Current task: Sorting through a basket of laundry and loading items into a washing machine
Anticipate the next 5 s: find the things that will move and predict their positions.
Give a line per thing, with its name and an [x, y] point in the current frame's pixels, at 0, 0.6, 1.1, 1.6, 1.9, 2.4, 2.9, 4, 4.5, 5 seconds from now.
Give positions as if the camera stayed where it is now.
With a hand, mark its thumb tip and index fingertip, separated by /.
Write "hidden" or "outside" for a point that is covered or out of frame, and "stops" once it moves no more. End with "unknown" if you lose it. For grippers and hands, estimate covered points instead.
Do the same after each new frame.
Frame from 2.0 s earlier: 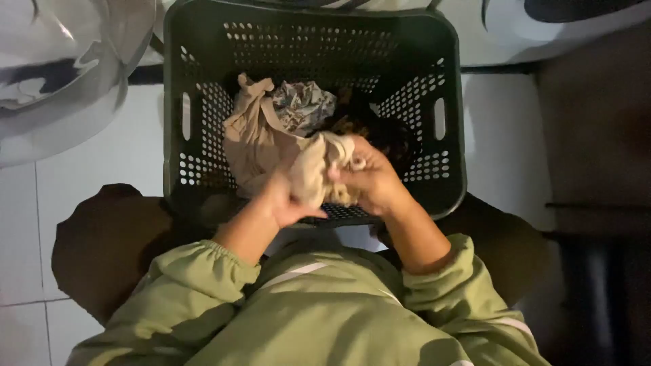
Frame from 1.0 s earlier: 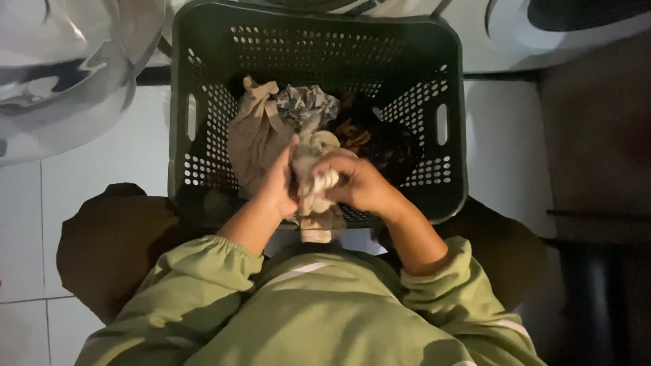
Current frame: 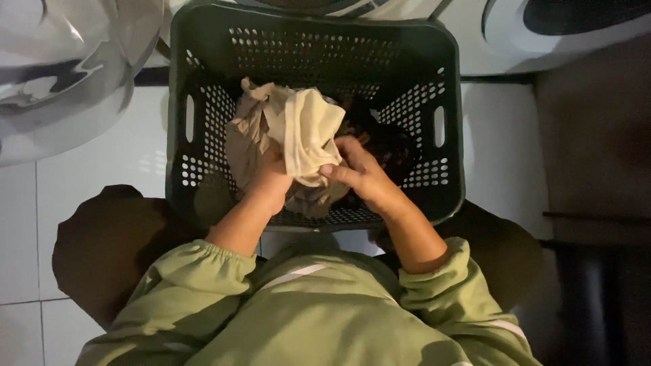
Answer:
cream-khaki garment: [309, 140] [316, 168] [315, 147] [320, 154] [331, 147] [307, 147] [318, 159] [313, 32] outside outside
pinkish-beige garment: [249, 134] [249, 134] [249, 134] [249, 134] [249, 134] [249, 134] [249, 134] [249, 134] [230, 37] [209, 39]
left hand: [330, 132]/[285, 117] [320, 146]/[298, 157] [274, 120]/[278, 117] [308, 144]/[310, 141] [343, 203]/[298, 137] [303, 144]/[282, 122] [289, 142]/[305, 145] [267, 143]/[285, 137] [259, 120]/[277, 136] [263, 123]/[281, 127]
right hand: [319, 168]/[323, 144] [326, 152]/[323, 150] [370, 120]/[354, 119] [326, 172]/[335, 131] [335, 143]/[341, 126] [371, 150]/[393, 107] [319, 173]/[322, 138] [337, 47]/[334, 30] outside outside

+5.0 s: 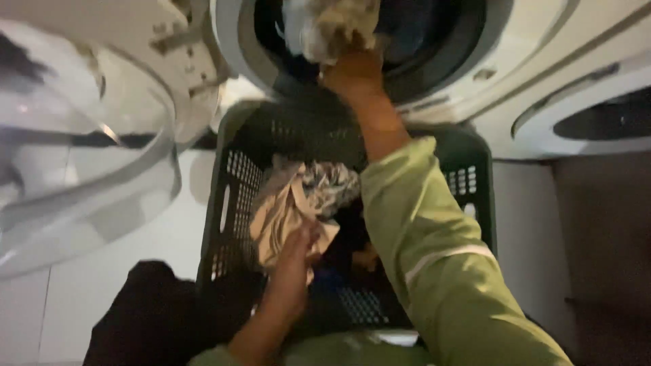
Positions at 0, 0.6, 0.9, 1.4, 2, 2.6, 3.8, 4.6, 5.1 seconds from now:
cream-khaki garment: [344, 22] [348, 79] [348, 79] [348, 79] [348, 79] [348, 79] [348, 79] [348, 79] hidden
pinkish-beige garment: [287, 222] [288, 205] [325, 238] [328, 283] [336, 280] [333, 274] [317, 248] [334, 250] [320, 252]
left hand: [301, 226]/[314, 220] [294, 223]/[291, 218] [369, 291]/[298, 241] [327, 273]/[344, 281] [359, 301]/[349, 239] [340, 267]/[340, 252] [333, 253]/[326, 236] [313, 257]/[336, 245] [332, 253]/[332, 242]
right hand: [321, 71]/[331, 30] [322, 202]/[325, 201] [369, 226]/[350, 213] [359, 296]/[369, 246] [372, 278]/[371, 266] [359, 278]/[379, 244] [378, 275]/[377, 236] [425, 246]/[421, 241] [363, 303]/[364, 271]

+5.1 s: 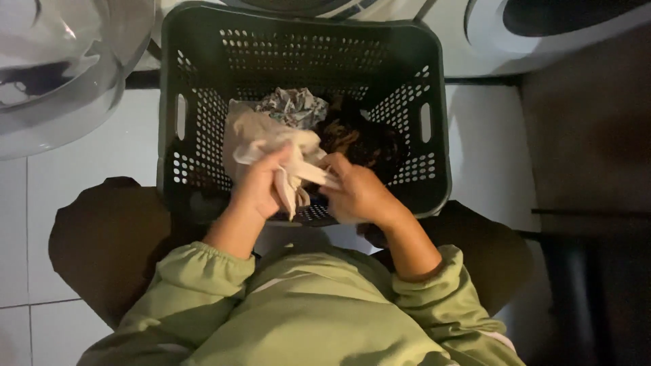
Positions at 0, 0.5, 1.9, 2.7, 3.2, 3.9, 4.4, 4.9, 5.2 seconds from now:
pinkish-beige garment: [283, 158] [302, 160] [313, 166] [308, 172] [318, 161] [319, 168] [317, 164] [331, 150] [318, 168]
left hand: [289, 148]/[293, 147] [284, 134]/[295, 138] [296, 150]/[292, 143] [318, 168]/[303, 155] [286, 140]/[287, 140] [308, 166]/[296, 161] [298, 148]/[317, 147] [288, 149]/[276, 136] [301, 155]/[308, 149]
right hand: [323, 193]/[322, 164] [375, 137]/[374, 134] [378, 141]/[374, 141] [330, 159]/[334, 150] [365, 127]/[365, 134] [334, 140]/[340, 140] [318, 155]/[328, 142] [398, 135]/[404, 118] [330, 180]/[326, 140]

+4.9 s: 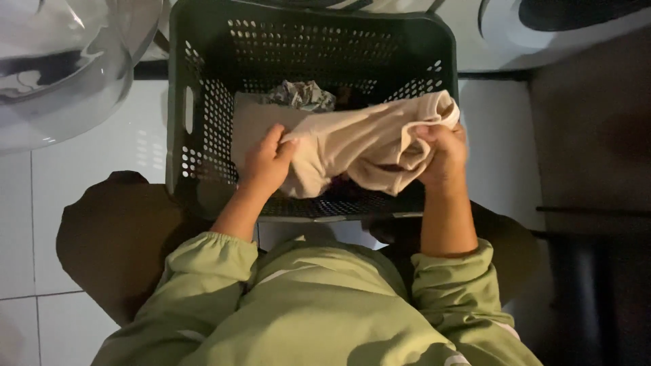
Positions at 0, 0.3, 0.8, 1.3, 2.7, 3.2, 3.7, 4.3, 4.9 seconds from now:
pinkish-beige garment: [341, 144] [330, 162] [352, 149] [334, 157] [295, 131] [286, 136] [286, 153] [293, 151] [310, 148]
left hand: [296, 142]/[283, 129] [311, 149]/[317, 143] [319, 172]/[313, 163] [301, 139]/[335, 134] [299, 144]/[284, 128] [280, 145]/[275, 129] [328, 193]/[315, 203] [297, 149]/[291, 131] [283, 134]/[312, 146]
right hand: [412, 130]/[419, 112] [341, 176]/[337, 134] [404, 116]/[405, 106] [344, 157]/[343, 138] [346, 162]/[352, 137] [367, 162]/[348, 134] [318, 169]/[315, 149] [334, 164]/[320, 153] [337, 153]/[345, 122]

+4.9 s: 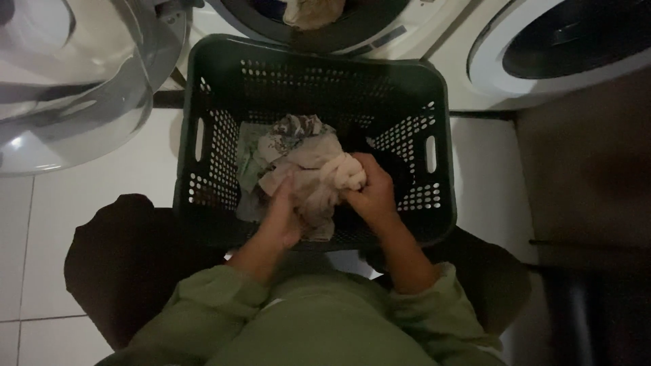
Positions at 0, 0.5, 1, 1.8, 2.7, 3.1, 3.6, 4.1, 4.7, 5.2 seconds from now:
pinkish-beige garment: [315, 181] [321, 186] [316, 175] outside outside stops
white floral-print cloth: [297, 132] [297, 132] [297, 132] [297, 132] [283, 137] [314, 148] [262, 154] [315, 174] [291, 170] [312, 194]
left hand: [290, 167]/[315, 178] [303, 174]/[303, 164] [273, 160]/[293, 164] [259, 168]/[273, 171] [261, 169]/[273, 177] [251, 138]/[287, 140] [269, 136]/[283, 142] [311, 178]/[290, 186] [281, 172]/[274, 189] [305, 193]/[304, 189]
right hand: [339, 185]/[347, 157] [353, 183]/[364, 159] [348, 176]/[348, 149] outside [298, 136]/[301, 139] [345, 147]/[352, 148] [341, 203]/[357, 139] [406, 141]/[404, 115] [308, 203]/[316, 172] [367, 161]/[358, 150]

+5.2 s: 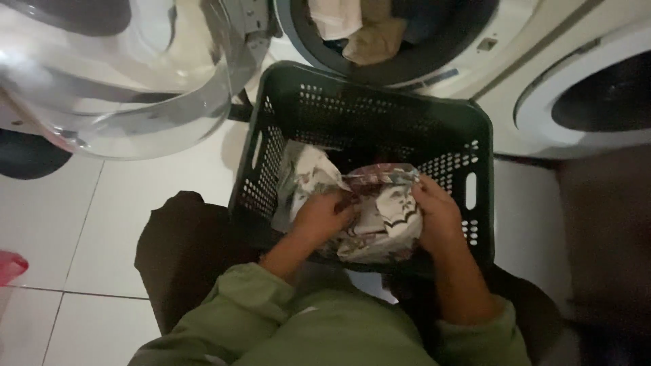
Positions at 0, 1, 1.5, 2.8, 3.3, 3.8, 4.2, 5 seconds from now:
white floral-print cloth: [361, 208] [372, 223] [358, 207] [365, 193] [378, 183] [369, 176] [349, 174] [372, 188]
left hand: [350, 207]/[347, 204] [343, 186]/[352, 182] [332, 167]/[339, 170] [332, 199]/[334, 170] [352, 193]/[333, 174] [363, 195]/[362, 204] [308, 156]/[342, 147] [344, 189]/[330, 169]
right hand: [414, 185]/[406, 174] [406, 194]/[392, 187] [405, 183]/[408, 164] [432, 168]/[407, 164] [439, 177]/[414, 168] [398, 193]/[377, 187] [383, 210]/[404, 169] [436, 186]/[430, 169]

